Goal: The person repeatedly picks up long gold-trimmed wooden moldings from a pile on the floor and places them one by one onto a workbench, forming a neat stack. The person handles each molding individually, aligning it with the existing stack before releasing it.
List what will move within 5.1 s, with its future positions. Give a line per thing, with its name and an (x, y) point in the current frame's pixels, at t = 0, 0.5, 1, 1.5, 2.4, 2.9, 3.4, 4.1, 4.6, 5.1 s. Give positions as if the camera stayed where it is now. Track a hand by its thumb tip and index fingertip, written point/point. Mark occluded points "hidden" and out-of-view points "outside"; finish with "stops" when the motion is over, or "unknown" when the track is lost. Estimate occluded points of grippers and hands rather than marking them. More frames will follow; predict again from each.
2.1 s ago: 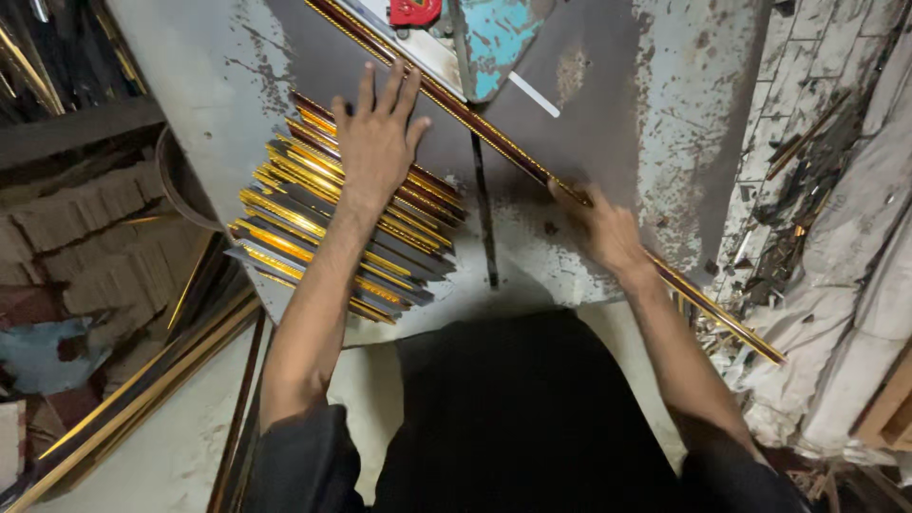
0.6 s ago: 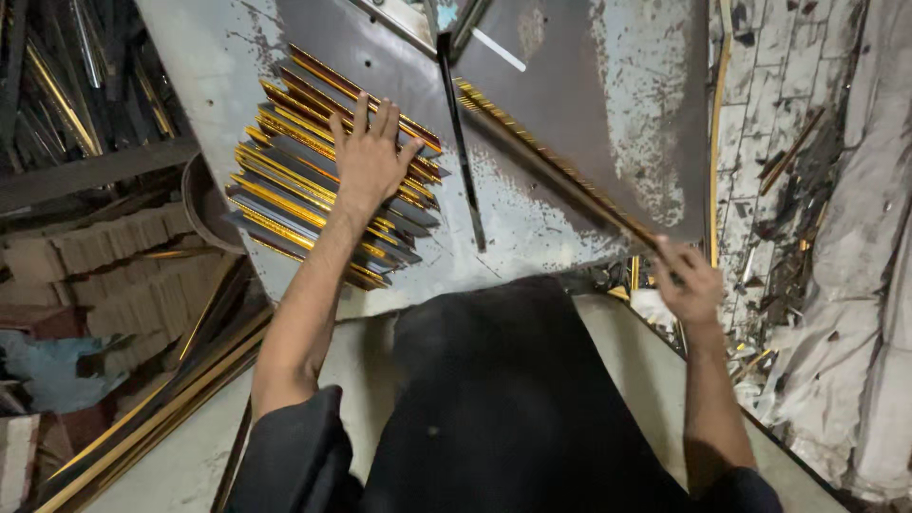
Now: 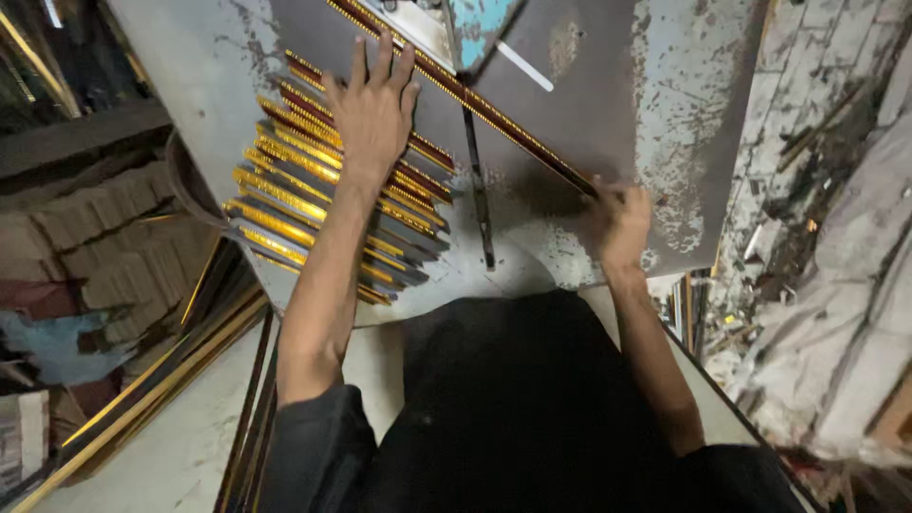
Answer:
gold-trimmed wooden molding: (467, 100) (501, 136) (403, 46) (406, 46) (382, 64) hidden hidden hidden hidden hidden
stack of short gold and grey molding pieces: (339, 188) (339, 188) (339, 188) (339, 188) (339, 188) (314, 223) (324, 205) (339, 198) stops
left hand: (417, 89)/(408, 50) (423, 125)/(401, 82) (418, 93)/(399, 35) (409, 81)/(399, 29) (418, 87)/(390, 41) (341, 282)/(306, 254) (367, 258)/(341, 227) (338, 328)/(319, 327) (297, 416)/(307, 446) (270, 469)/(293, 468)
right hand: (583, 200)/(591, 176) (567, 175)/(570, 166) (492, 100)/(507, 107) (589, 170)/(595, 176) (678, 226)/(692, 233) (358, 151)/(366, 90) (327, 171)/(350, 101) (508, 85)/(524, 57) (590, 154)/(622, 122) (597, 192)/(615, 165)

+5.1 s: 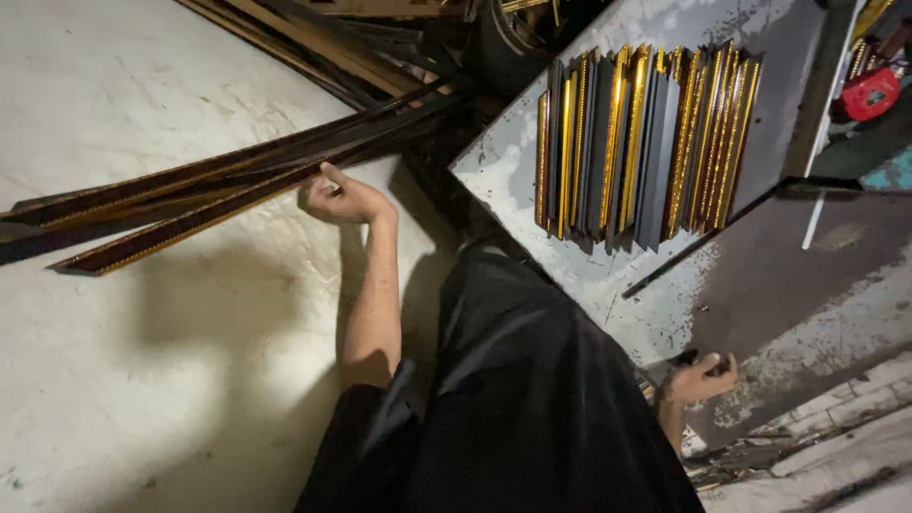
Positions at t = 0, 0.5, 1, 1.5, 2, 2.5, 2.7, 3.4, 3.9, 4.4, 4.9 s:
gold-trimmed wooden molding: (256, 190) (280, 245) (295, 225) (607, 330) (792, 394) (755, 371) (787, 342) (719, 438) (800, 317) (742, 403) (828, 289)
left hand: (322, 159)/(323, 181) (340, 186)/(326, 181) (254, 278)/(307, 205) (476, 311)/(534, 345) (814, 179)/(808, 140) (820, 173)/(867, 141) (811, 176)/(867, 141) (806, 163)/(826, 130) (817, 185)/(863, 154) (833, 165)/(866, 140) (829, 171)/(872, 140)
right hand: (725, 343)/(741, 346) (691, 353)/(698, 344) (711, 378)/(697, 358) (611, 329)/(632, 299) (756, 462)/(788, 439) (731, 372)/(757, 346) (728, 384)/(756, 364) (692, 458)/(715, 448) (750, 335)/(777, 311) (711, 460)/(737, 458) (758, 349)/(784, 334)

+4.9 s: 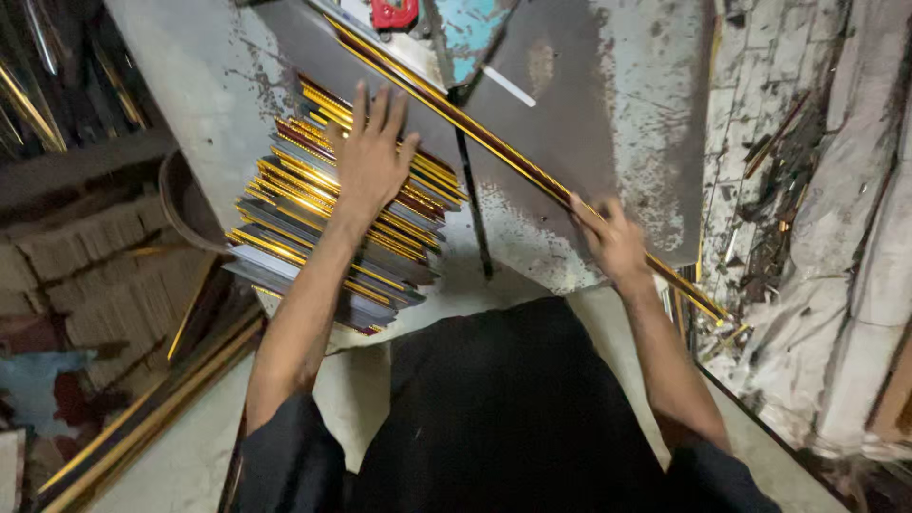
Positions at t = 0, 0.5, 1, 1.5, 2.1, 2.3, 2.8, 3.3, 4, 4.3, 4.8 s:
gold-trimmed wooden molding: (527, 168) (587, 203) (423, 100) (536, 167) (389, 84) (396, 84) (397, 83) hidden hidden hidden hidden
stack of short gold and grey molding pieces: (345, 207) (345, 207) (345, 207) (345, 207) (345, 207) (345, 207) (345, 207) (321, 209) (325, 250) (333, 237) (338, 225)
left hand: (414, 139)/(399, 98) (408, 136)/(394, 101) (419, 137)/(399, 91) (400, 147)/(388, 111) (412, 120)/(394, 83) (407, 114)/(392, 79) (401, 102)/(387, 69) (253, 271)/(211, 288) (320, 267)/(291, 287) (319, 270)/(298, 294) (309, 297)/(296, 305)
right hand: (578, 222)/(570, 199) (670, 284)/(684, 263) (530, 188)/(527, 169) (583, 208)/(586, 201) (468, 131)/(480, 128) (482, 146)/(498, 143) (619, 240)/(634, 238) (391, 182)/(409, 112) (311, 242)/(348, 189) (324, 208)/(345, 150) (371, 168)/(363, 143)

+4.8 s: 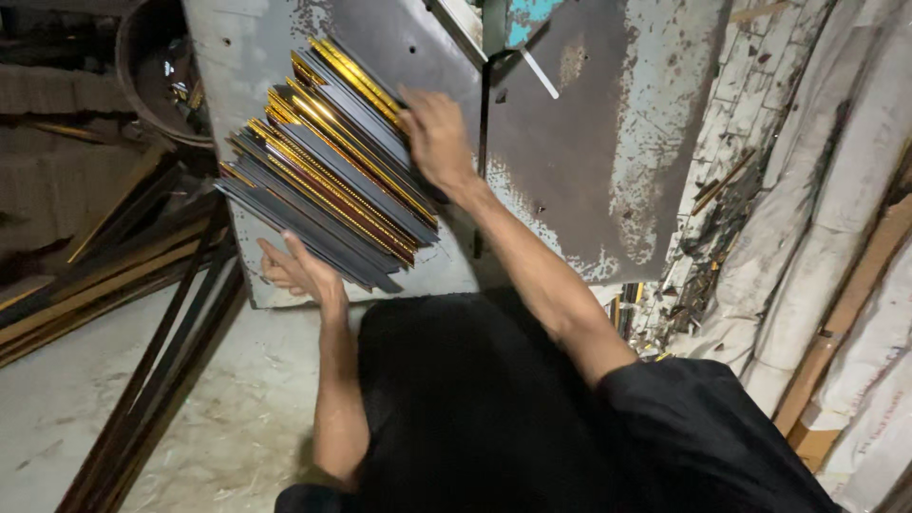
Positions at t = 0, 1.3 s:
stack of short gold and grey molding pieces: (335, 168) (364, 111)
left hand: (286, 234)/(261, 241) (148, 399)/(175, 408)
right hand: (404, 117)/(405, 90) (589, 210)/(594, 200)

